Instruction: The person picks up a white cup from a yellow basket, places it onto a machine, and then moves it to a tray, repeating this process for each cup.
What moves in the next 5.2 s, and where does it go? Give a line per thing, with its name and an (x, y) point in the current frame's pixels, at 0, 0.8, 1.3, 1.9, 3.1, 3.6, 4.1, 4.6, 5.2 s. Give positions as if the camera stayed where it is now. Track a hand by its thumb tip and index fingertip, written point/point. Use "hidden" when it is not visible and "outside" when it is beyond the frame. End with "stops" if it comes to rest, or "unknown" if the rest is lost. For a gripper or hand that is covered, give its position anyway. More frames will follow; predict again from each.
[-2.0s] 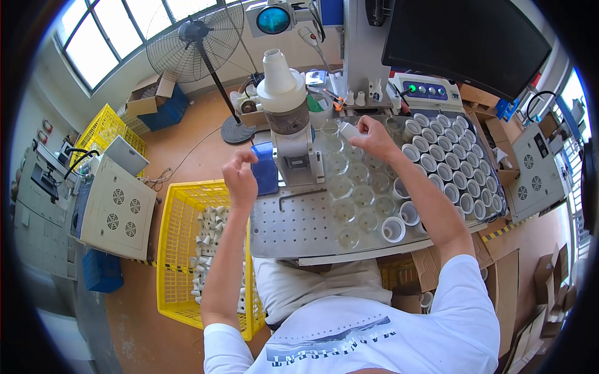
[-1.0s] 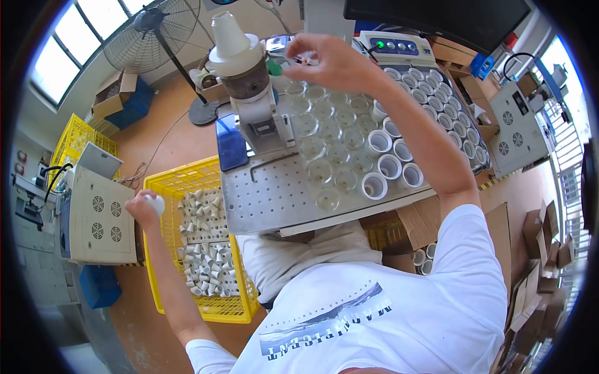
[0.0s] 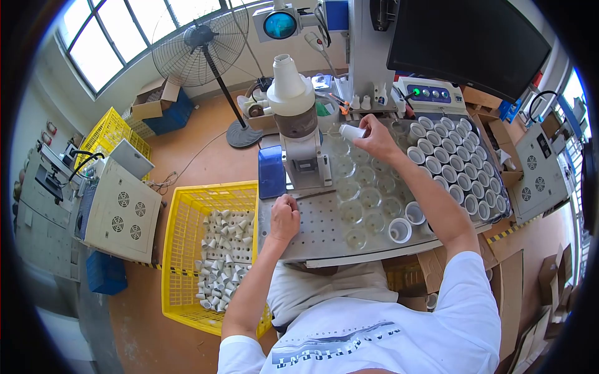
white cup: (352, 133) (354, 137) (357, 138) (312, 48) (285, 75) stops
white cup: (399, 230) (399, 230) (399, 230) (399, 230) (366, 158) (351, 138) (350, 137) (350, 137) (338, 56)
left hand: (292, 211)/(293, 210) (292, 212)/(293, 208) (268, 195)/(274, 187) (260, 56)/(274, 61) (293, 216)/(296, 212) (295, 216)/(297, 214) (295, 216)/(297, 214) (279, 207)/(285, 201) (268, 57)/(286, 63)
right hand: (355, 141)/(363, 128) (356, 145)/(367, 136) (358, 146)/(369, 139) (313, 57)/(328, 61) (378, 167)/(376, 151) (353, 146)/(363, 137) (353, 147)/(363, 138) (353, 147)/(364, 138) (337, 67)/(352, 70)

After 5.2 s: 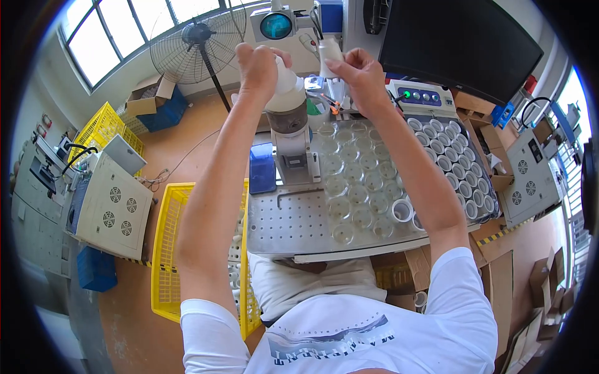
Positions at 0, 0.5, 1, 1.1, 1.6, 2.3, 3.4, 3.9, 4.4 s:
white cup: (282, 75) (180, 199) hidden hidden hidden hidden hidden hidden hidden
white cup: (329, 57) (280, 74) (280, 74) (280, 74) (280, 74) (280, 74) (280, 74) (182, 191) hidden
white cup: (402, 210) (402, 210) (397, 211) (395, 212) (348, 133) (353, 138) (325, 53) (279, 74) (280, 74)
left hand: (263, 56)/(279, 62) (170, 191)/(179, 190) (246, 202)/(252, 192) (273, 208)/(278, 200) (287, 215)/(289, 211) (285, 213)/(288, 209) (263, 56)/(280, 53) (171, 180)/(179, 179) (272, 207)/(276, 204)
right hand: (327, 67)/(341, 70) (300, 97)/(309, 89) (403, 223)/(394, 205) (403, 219)/(394, 203) (355, 140)/(358, 127) (357, 145)/(362, 134) (323, 62)/(336, 66) (296, 89)/(307, 85) (401, 165)/(397, 146)

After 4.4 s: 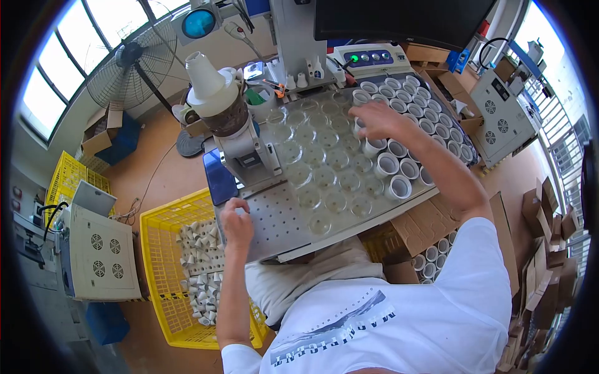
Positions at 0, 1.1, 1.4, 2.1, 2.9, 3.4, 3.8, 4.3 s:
white cup: (203, 75) (203, 75) (203, 75) (203, 75) (207, 74) (135, 238) hidden hidden
white cup: (361, 127) (323, 113) (324, 115) (332, 111) (247, 43) (210, 89) (216, 83) (216, 83)
white cup: (360, 98) (360, 98) (360, 98) (360, 98) (360, 98) (360, 98) (361, 95) (361, 76)
left hand: (239, 215)/(242, 211) (297, 279)/(297, 274) (310, 253)/(310, 246) (297, 243)/(299, 238) (177, 76)/(192, 62) (128, 233)/(132, 229) (170, 252)/(169, 240) (252, 229)/(257, 220)
right hand: (363, 134)/(355, 115) (319, 102)/(321, 101) (319, 106)/(320, 105) (320, 107)/(320, 104) (230, 40)/(254, 34) (231, 84)/(243, 72) (355, 88)/(360, 73) (361, 69)/(370, 65)

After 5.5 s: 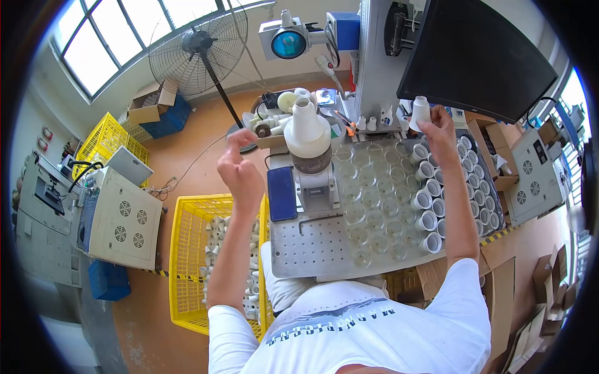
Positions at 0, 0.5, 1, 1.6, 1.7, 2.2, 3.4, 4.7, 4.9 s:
white cup: (305, 119) (263, 135) (191, 244) hidden hidden hidden hidden hidden hidden
white cup: (420, 114) (314, 108) (305, 119) (305, 119) (305, 119) (305, 119) (305, 119) hidden hidden
white cup: (418, 153) (418, 153) (418, 153) (405, 142) (395, 142) (391, 151) (394, 140) (303, 121) (303, 121)
left hand: (248, 163)/(259, 147) (240, 136)/(254, 135) (176, 234)/(181, 231) (308, 242)/(312, 238) (314, 245)/(319, 241) (314, 244)/(319, 241) (252, 161)/(262, 145) (236, 319)/(220, 291) (286, 367)/(271, 367)
right hand: (421, 123)/(427, 119) (313, 120)/(333, 113) (369, 138)/(377, 128) (409, 142)/(414, 128) (403, 140)/(406, 131) (398, 146)/(398, 143) (395, 146)/(406, 144) (422, 180)/(417, 163) (425, 181)/(421, 165)

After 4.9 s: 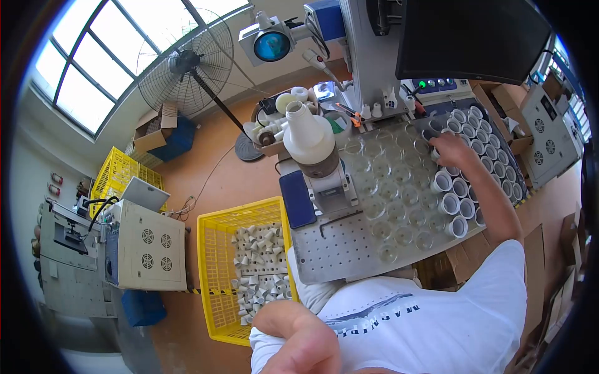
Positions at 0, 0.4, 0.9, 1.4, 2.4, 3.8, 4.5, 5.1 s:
white cup: (301, 123) (301, 123) (301, 123) (301, 123) (217, 223) hidden hidden hidden
white cup: (439, 156) (418, 130) (407, 131) (407, 133) (303, 123) stops
white cup: hidden hidden hidden hidden hidden (424, 120) (424, 122) (414, 77)
left hand: outside (349, 352)/(353, 347) (341, 247)/(349, 242) (321, 233)/(327, 226) (201, 224)/(208, 218) (354, 247)/(363, 225) (350, 249)/(359, 234) (253, 141)/(260, 120)
right hand: (442, 162)/(435, 145) (426, 137)/(426, 124) (411, 139)/(418, 130) (410, 138)/(421, 135) (305, 142)/(326, 136) (430, 118)/(430, 111) (429, 121)/(429, 115) (418, 88)/(422, 80)

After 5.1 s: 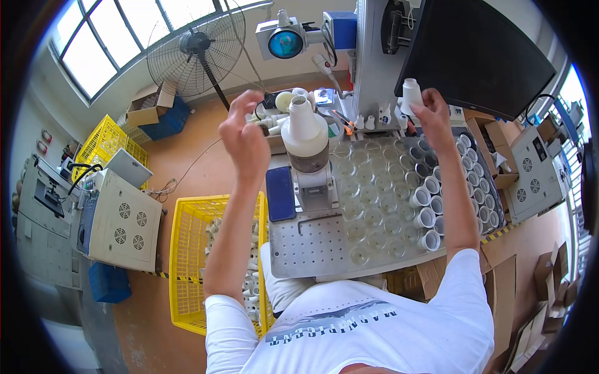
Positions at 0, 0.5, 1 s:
white cup: (301, 118) (199, 202) hidden
white cup: (411, 97) (301, 118) (280, 118)
left hand: (256, 124)/(266, 107) (190, 202)/(198, 197) (197, 243)/(200, 237)
right hand: (413, 105)/(418, 100) (298, 136)/(315, 124) (424, 119)/(427, 116)

